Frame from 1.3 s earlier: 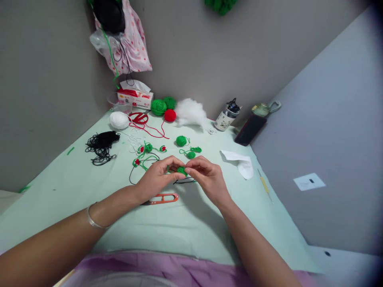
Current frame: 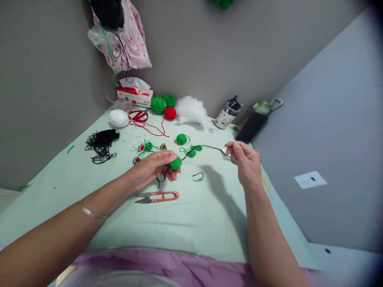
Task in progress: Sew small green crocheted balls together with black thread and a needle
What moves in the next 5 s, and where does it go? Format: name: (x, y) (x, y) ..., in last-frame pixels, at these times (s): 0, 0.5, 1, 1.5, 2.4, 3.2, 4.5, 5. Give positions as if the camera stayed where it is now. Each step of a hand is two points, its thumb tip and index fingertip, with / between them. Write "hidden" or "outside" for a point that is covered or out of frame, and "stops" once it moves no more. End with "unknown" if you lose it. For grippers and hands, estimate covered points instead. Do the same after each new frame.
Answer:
green crocheted ball: (175, 163) (179, 170) (176, 164) (181, 171) (169, 153) (161, 143) (189, 174) (187, 175)
needle with black thread: (205, 147) (193, 170) (211, 165) (203, 167) (211, 166) (201, 178) (206, 157) (200, 164)
small green crocheted ball with yarn tail: hidden hidden hidden hidden hidden (159, 185) (216, 151) (216, 151)
left hand: (179, 155)/(179, 165) (184, 162)/(184, 172) (178, 157)/(179, 168) (183, 163)/(183, 173) (169, 147)/(176, 148) (159, 137)/(166, 137) (191, 174)/(194, 172) (188, 173)/(191, 170)
right hand: (233, 143)/(225, 147) (199, 169)/(198, 180) (244, 145)/(235, 147) (218, 153)/(216, 164) (245, 142)/(237, 144) (230, 153)/(230, 156) (194, 161)/(182, 163) (203, 164)/(201, 176)

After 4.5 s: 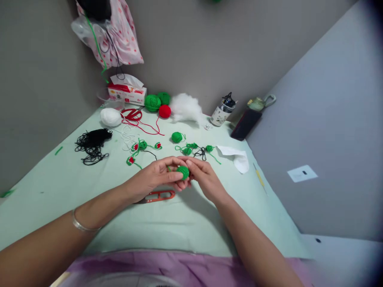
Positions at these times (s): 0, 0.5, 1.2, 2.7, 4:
green crocheted ball: (183, 172) (180, 173) (184, 169) (175, 158) (175, 162)
needle with black thread: (200, 155) (194, 162) (195, 158) (179, 173) (178, 173)
left hand: (184, 173)/(188, 170) (182, 172)/(184, 168) (183, 173)/(187, 164) (177, 162)/(177, 152) (178, 164)/(175, 158)
right hand: (188, 159)/(176, 162) (197, 161)/(195, 174) (200, 155)/(196, 161) (183, 173)/(178, 175) (177, 168)/(181, 176)

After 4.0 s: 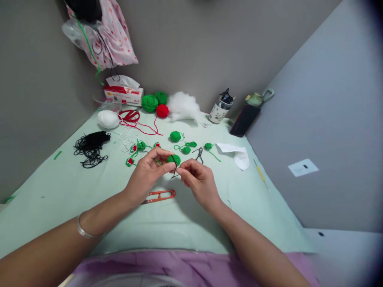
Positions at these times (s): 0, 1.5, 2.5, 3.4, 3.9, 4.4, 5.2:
green crocheted ball: (174, 161) (177, 171) (174, 173) (174, 168) (178, 177) (180, 169) (175, 163)
needle with black thread: (177, 172) (220, 163) (234, 152) (182, 170) (190, 173) (194, 176) (184, 172)
left hand: (176, 163)/(173, 157) (179, 175)/(176, 169) (176, 175)/(175, 171) (178, 168)/(176, 164) (183, 181)/(180, 176) (179, 166)/(182, 164) (177, 168)/(177, 158)
right hand: (176, 168)/(180, 175) (270, 136)/(281, 144) (263, 138)/(273, 141) (182, 170)/(176, 184) (195, 156)/(190, 165) (198, 163)/(195, 164) (183, 175)/(182, 178)

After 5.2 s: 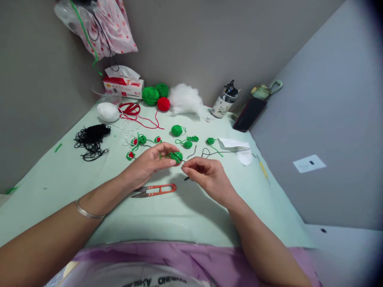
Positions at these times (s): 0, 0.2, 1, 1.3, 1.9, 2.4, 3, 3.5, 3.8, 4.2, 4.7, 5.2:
green crocheted ball: (176, 157) (176, 157) (175, 158) (178, 161) (179, 163) (180, 164) (175, 158) (175, 161) (173, 162) (179, 167) (179, 164) (178, 163)
needle with black thread: (186, 166) (185, 166) (186, 170) (186, 173) (187, 173) (204, 163) (190, 164) (222, 149) (262, 150) (204, 166) (193, 167) (192, 167)
left hand: (178, 162)/(178, 152) (178, 161)/(178, 152) (178, 162)/(177, 154) (180, 165)/(179, 157) (182, 168)/(181, 159) (182, 168)/(182, 163) (178, 161)/(178, 157) (176, 162)/(177, 161) (175, 163)/(177, 164) (179, 170)/(187, 165) (181, 167)/(186, 160) (181, 166)/(184, 159)
right hand: (184, 169)/(183, 172) (183, 169)/(183, 172) (185, 166)/(181, 169) (181, 165)/(186, 166) (182, 162)/(187, 164) (231, 133)/(231, 139) (221, 138)/(211, 141) (243, 135)/(248, 143) (310, 135)/(315, 154) (221, 152)/(215, 156) (202, 162)/(196, 160) (201, 164)/(192, 165)

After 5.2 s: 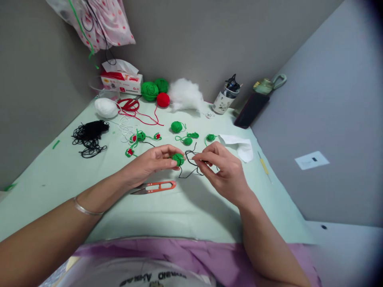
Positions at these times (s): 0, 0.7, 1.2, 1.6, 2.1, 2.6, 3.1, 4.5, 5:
green crocheted ball: (178, 159) (178, 159) (178, 162) (178, 161) (178, 161) (174, 159) (102, 106) (157, 139) (171, 146)
needle with black thread: (191, 163) (189, 162) (189, 167) (189, 168) (187, 170) (184, 166) (233, 132) (172, 181) (183, 189)
left hand: (180, 163)/(184, 155) (180, 164)/(181, 155) (181, 167)/(181, 157) (181, 167)/(180, 157) (183, 168)/(181, 158) (180, 164)/(176, 158) (118, 108)/(100, 101) (162, 143)/(157, 137) (174, 154)/(176, 141)
right hand: (201, 160)/(192, 161) (196, 162)/(189, 164) (190, 163)/(184, 163) (190, 163)/(185, 162) (187, 160)/(185, 162) (191, 166)/(183, 169) (358, 134)/(353, 152) (181, 210)/(181, 220) (194, 193)/(185, 202)

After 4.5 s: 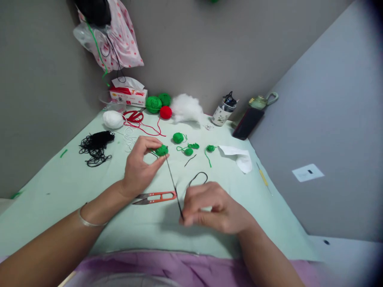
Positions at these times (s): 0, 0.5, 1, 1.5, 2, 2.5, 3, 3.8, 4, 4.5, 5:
green crocheted ball: (162, 151) (174, 157) (175, 158) (175, 163) stops
needle with black thread: (176, 191) (186, 200) (188, 189) (179, 196) stops
left hand: (166, 155)/(162, 149) (177, 165)/(179, 153) (178, 165)/(176, 151) (176, 168)/(175, 158) (176, 168)/(177, 163) (181, 169)/(180, 158) (179, 165)/(179, 156) (181, 168)/(178, 158) stops
right hand: (184, 220)/(184, 230) (196, 204)/(187, 213) (200, 166)/(199, 170) (183, 173)/(187, 175) (175, 186)/(181, 187) (179, 180)/(183, 181) (183, 176)/(182, 178) (181, 176)/(182, 182) (183, 176)/(180, 179) (183, 173)/(183, 177) (181, 172)/(182, 176)

